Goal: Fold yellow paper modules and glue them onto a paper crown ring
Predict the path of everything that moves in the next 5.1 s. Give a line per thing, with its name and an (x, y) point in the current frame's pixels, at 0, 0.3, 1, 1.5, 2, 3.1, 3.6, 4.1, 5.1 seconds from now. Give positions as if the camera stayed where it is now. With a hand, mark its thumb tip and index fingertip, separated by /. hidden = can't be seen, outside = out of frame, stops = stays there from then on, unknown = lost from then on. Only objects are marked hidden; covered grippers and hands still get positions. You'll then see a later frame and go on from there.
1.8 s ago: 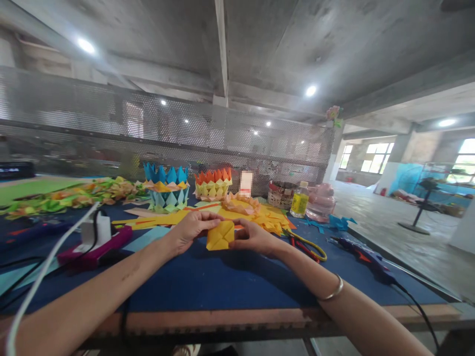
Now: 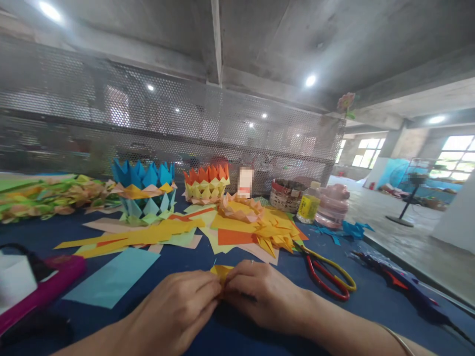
folded yellow paper module: (221, 274) (220, 279) (216, 280) (217, 281) (215, 281) (217, 284) (219, 285) (221, 281) (221, 299)
left hand: (215, 296)/(224, 304) (213, 295)/(221, 303) (206, 293)/(214, 307) stops
right hand: (226, 298)/(222, 303) (229, 297)/(225, 304) (225, 293)/(227, 297) (222, 298)/(228, 303) (223, 292)/(230, 296) (223, 296)/(232, 285) (232, 289)/(235, 273) (238, 280)/(235, 273) (233, 271)/(223, 274)

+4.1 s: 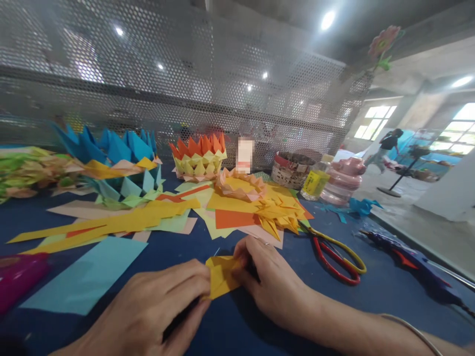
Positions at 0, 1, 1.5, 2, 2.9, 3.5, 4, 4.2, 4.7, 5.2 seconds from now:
folded yellow paper module: (222, 275) (222, 297) (215, 273) (217, 280) (214, 273) (213, 275) (217, 275) stops
left hand: (198, 284)/(218, 277) (196, 276)/(226, 270) (189, 282)/(209, 273) (199, 295)/(221, 269) (200, 291)/(215, 281) (197, 286)/(201, 292) (207, 290)/(219, 291) (208, 287)/(222, 282) (215, 276)/(213, 289) (210, 267)/(196, 288)
right hand: (242, 269)/(238, 262) (236, 262)/(224, 266) (228, 274)/(236, 266) (227, 289)/(221, 292) (226, 284)/(230, 285) (228, 286)/(232, 287) (228, 285)/(231, 284) (228, 283)/(233, 285) (233, 279)/(234, 284) (235, 276)/(235, 282)

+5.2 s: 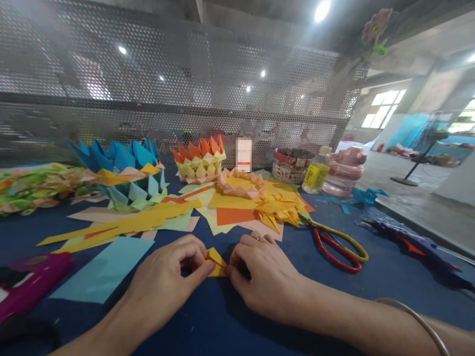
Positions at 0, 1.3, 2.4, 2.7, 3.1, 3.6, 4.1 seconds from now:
left hand: (211, 259)/(198, 278) (188, 273)/(219, 266) (179, 294)/(212, 264) (176, 288)/(211, 265) (165, 289)/(197, 260) (173, 285)/(208, 270) (216, 260)/(228, 256)
right hand: (234, 267)/(236, 273) (242, 270)/(227, 264) (245, 276)/(236, 289) (246, 276)/(235, 288) (247, 276)/(235, 288) (247, 276)/(236, 288) (243, 275)/(238, 285)

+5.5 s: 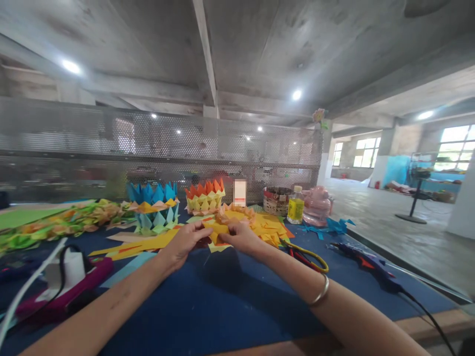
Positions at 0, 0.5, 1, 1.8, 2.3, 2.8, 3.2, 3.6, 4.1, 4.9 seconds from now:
folded yellow paper module: (217, 231) (217, 237) (212, 246) (211, 280) (211, 278) (214, 277) (214, 278) stops
left hand: (220, 230)/(214, 231) (215, 233)/(214, 232) (217, 243)/(214, 246) (201, 289)/(213, 276) (207, 294)/(209, 284) (212, 274)/(204, 287) (209, 274)/(201, 285) (209, 274)/(201, 285) (206, 275)/(207, 274) (198, 279)/(208, 289)
right hand: (220, 236)/(226, 243) (227, 242)/(222, 228) (218, 250)/(216, 248) (221, 282)/(224, 288) (220, 279)/(220, 285) (221, 280)/(224, 285) (223, 282)/(224, 284) (224, 279)/(228, 282) (225, 281)/(225, 269) (219, 277)/(221, 271)

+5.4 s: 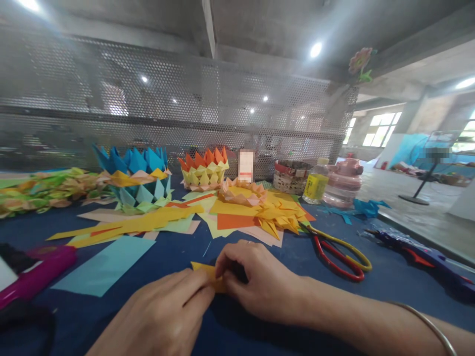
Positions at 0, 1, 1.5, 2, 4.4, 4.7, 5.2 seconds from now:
folded yellow paper module: (211, 276) (226, 296) stops
right hand: (231, 276)/(217, 275) (235, 301)/(235, 306) (231, 297)/(233, 295) (230, 299)/(236, 296) (232, 302)/(230, 280) (238, 294)/(226, 285) (244, 295)/(226, 285)

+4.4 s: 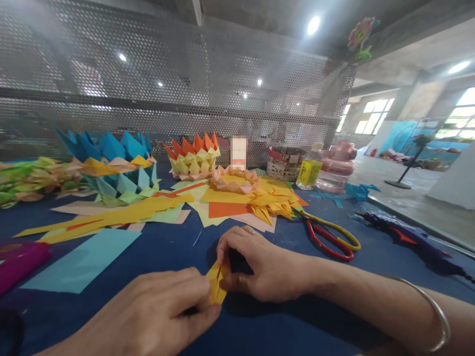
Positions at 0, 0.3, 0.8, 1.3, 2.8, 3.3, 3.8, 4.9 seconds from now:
folded yellow paper module: (217, 282) (218, 285) (218, 284) (215, 290) (220, 311) (212, 274) (210, 273) (208, 274)
left hand: (210, 307)/(212, 323) (204, 307)/(208, 324) (209, 300)/(207, 326) (195, 275)/(218, 286) (199, 303)/(211, 323) (201, 284)/(212, 292) (206, 274)/(196, 292) (207, 263)/(193, 283)
right hand: (224, 288)/(222, 267) (230, 279)/(218, 272) (236, 281)/(218, 272) (234, 275)/(218, 263) (232, 289)/(228, 288) (244, 284)/(218, 296) (227, 283)/(224, 284) (220, 276)/(223, 281)

